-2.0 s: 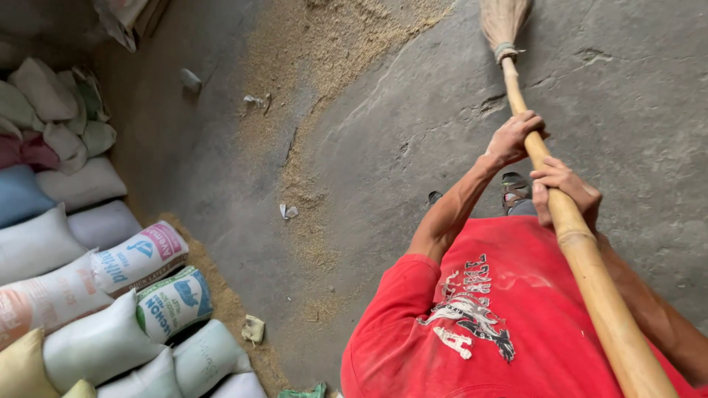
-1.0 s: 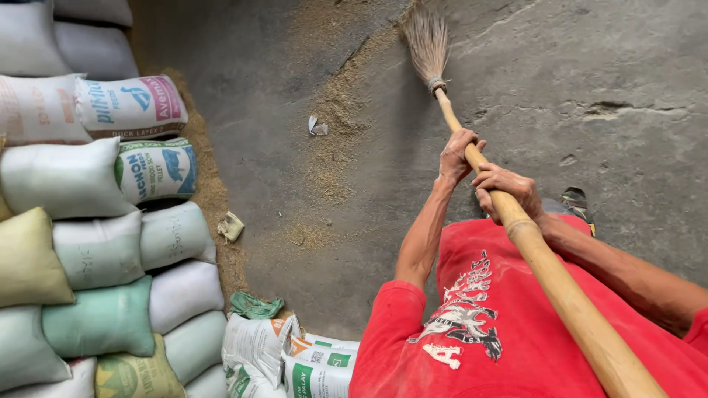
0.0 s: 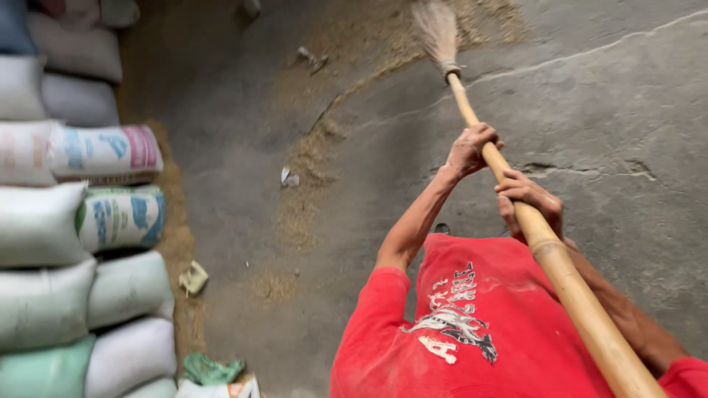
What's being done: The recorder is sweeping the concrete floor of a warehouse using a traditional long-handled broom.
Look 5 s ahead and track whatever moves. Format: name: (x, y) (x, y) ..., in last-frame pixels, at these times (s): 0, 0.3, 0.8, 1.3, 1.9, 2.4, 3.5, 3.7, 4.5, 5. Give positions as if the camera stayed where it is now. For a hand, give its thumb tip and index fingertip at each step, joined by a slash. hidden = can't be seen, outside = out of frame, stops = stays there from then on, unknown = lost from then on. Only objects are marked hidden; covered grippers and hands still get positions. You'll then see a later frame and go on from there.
long bamboo-handled broom: (501, 171) (614, 172) (637, 180) (519, 163) (411, 176) (380, 169) (640, 110) (647, 119) (486, 115) (414, 130)
left hand: (501, 146)/(494, 140) (594, 154)/(604, 145) (615, 168)/(629, 160) (509, 151)/(507, 143) (408, 164)/(400, 162) (374, 154)/(365, 154) (619, 96)/(632, 82) (625, 106)/(638, 92) (472, 104)/(472, 94) (402, 120)/(400, 114)
right hand: (504, 194)/(505, 194) (631, 192)/(631, 192) (662, 188)/(666, 186) (527, 175)/(529, 169) (415, 188)/(410, 179) (383, 184)/(378, 179) (638, 76)/(646, 70) (653, 76)/(660, 71) (467, 93)/(468, 89) (392, 119)/(391, 115)

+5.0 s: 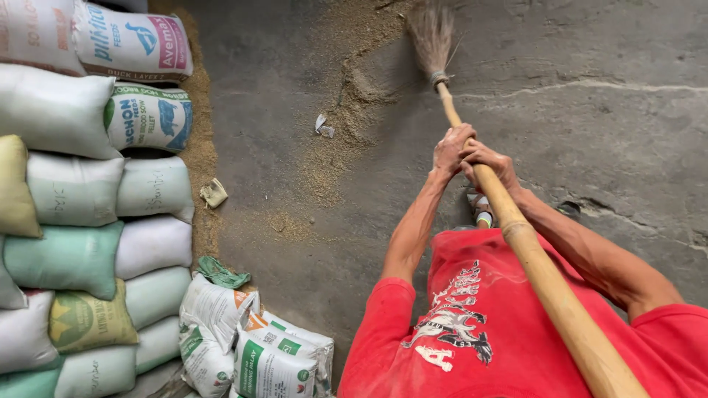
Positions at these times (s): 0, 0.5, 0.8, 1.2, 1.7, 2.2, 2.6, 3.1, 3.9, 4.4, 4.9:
long bamboo-handled broom: (483, 174) (453, 170) (517, 149) (678, 137) outside (660, 135) (584, 117) (468, 115) (465, 77) outside outside
left hand: (472, 145)/(473, 138) (441, 131)/(434, 129) (499, 109)/(496, 96) (655, 99)/(680, 88) outside (628, 103)/(651, 92) (558, 90)/(568, 79) (448, 94)/(448, 88) (437, 59)/(433, 52) (672, 9)/outside outside
right hand: (465, 165)/(465, 161) (429, 169)/(425, 161) (492, 144)/(492, 140) (691, 134)/(701, 131) outside (681, 117)/(689, 113) (582, 101)/(585, 96) (456, 107)/(454, 102) (453, 77)/(450, 73) outside outside

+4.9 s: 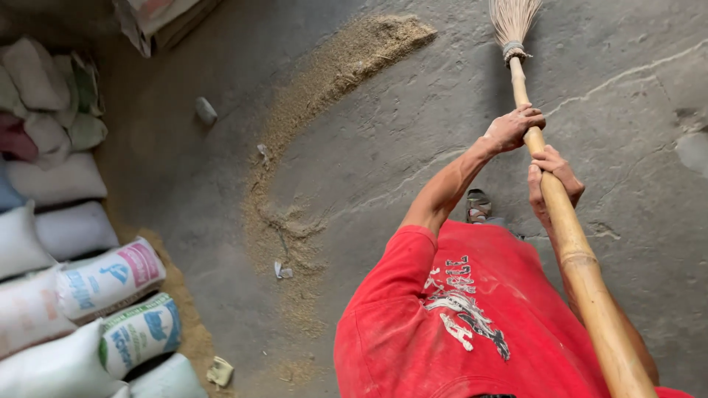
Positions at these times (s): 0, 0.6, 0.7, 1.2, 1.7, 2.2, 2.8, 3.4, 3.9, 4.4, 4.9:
long bamboo-handled broom: (544, 168) (455, 194) (442, 198) (379, 209) (328, 243) (322, 229) (440, 143) (477, 138) (409, 151) (350, 173) (306, 195)
left hand: (527, 135)/(539, 126) (446, 160)/(442, 153) (433, 164)/(428, 157) (371, 185)/(364, 181) (319, 227)/(312, 227) (304, 217)/(297, 218) (417, 117)/(417, 107) (466, 119)/(475, 106) (405, 124)/(399, 118) (345, 148)/(338, 145) (303, 177)/(297, 178)
right hand: (532, 165)/(537, 163) (438, 188)/(437, 181) (424, 192)/(422, 185) (359, 214)/(354, 208) (309, 251)/(303, 249) (304, 240)/(295, 240) (417, 143)/(414, 139) (465, 129)/(467, 122) (392, 148)/(388, 139) (331, 177)/(323, 168) (287, 202)/(278, 199)

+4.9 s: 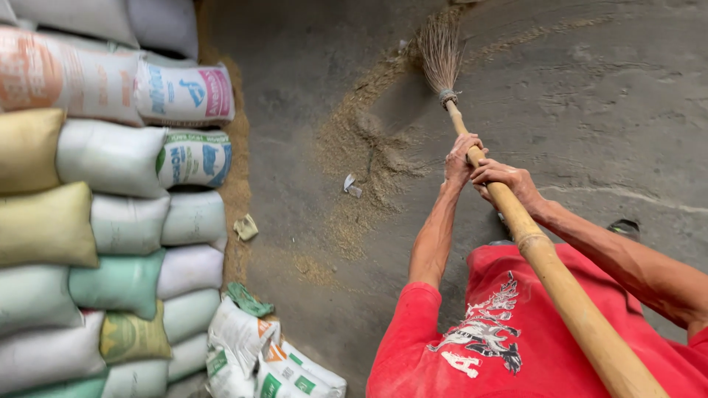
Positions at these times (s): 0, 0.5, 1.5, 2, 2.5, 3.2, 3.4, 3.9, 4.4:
long bamboo-handled broom: (492, 185) (430, 211) (689, 179) outside (699, 238) (492, 216) (518, 216) (688, 245) outside
left hand: (487, 151)/(480, 147) (414, 174)/(404, 168) (650, 135)/(649, 127) outside (664, 211)/(676, 200) (474, 191)/(464, 192) (495, 180)/(482, 180) (674, 193)/(661, 183) outside
right hand: (481, 191)/(475, 182) (420, 217)/(410, 211) outside outside outside (512, 240)/(505, 235) (535, 245)/(527, 240) outside outside

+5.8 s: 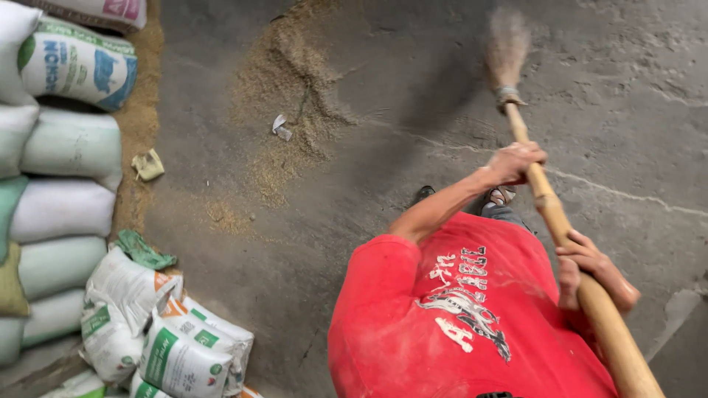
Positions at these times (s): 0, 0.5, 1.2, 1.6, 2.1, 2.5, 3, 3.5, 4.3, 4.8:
long bamboo-handled broom: (547, 201) (589, 248) (399, 229) (386, 214) (517, 151) (694, 144) (692, 141) (583, 93) (413, 83) (440, 30)
left hand: (541, 173)/(539, 163) (577, 227)/(589, 221) (383, 205)/(375, 205) (364, 181)/(357, 183) (504, 101)/(496, 95) (655, 124)/(683, 115) (659, 124)/(683, 118) (564, 82)/(572, 70) (399, 63)/(389, 60) (432, 19)/(420, 20)
right hand: (574, 256)/(566, 262) (600, 300)/(600, 305) (411, 250)/(409, 251) (398, 240)/(398, 242) (537, 188)/(538, 188) outside outside (592, 89)/(602, 84) (409, 82)/(410, 73) (451, 45)/(454, 34)

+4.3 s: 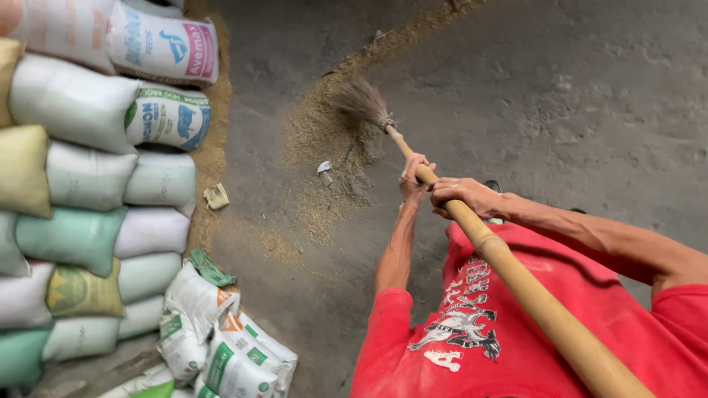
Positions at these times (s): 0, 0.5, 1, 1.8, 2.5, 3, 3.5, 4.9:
long bamboo-handled broom: (448, 199) (474, 164) (687, 145) (677, 154) (461, 128) (381, 151) (432, 98) (631, 61)
left hand: (438, 166)/(428, 164) (470, 135)/(458, 135) (678, 112)/(667, 103) (667, 128)/(674, 119) (455, 107)/(448, 107) (369, 128)/(362, 130) (411, 67)/(403, 67) (609, 39)/(615, 30)
right hand: (442, 213)/(442, 207) (479, 203)/(481, 196) (706, 176)/outside (687, 119)/(693, 111) (438, 120)/(435, 115) (366, 154)/(356, 147) (412, 101)/(399, 88) (623, 14)/(626, 7)

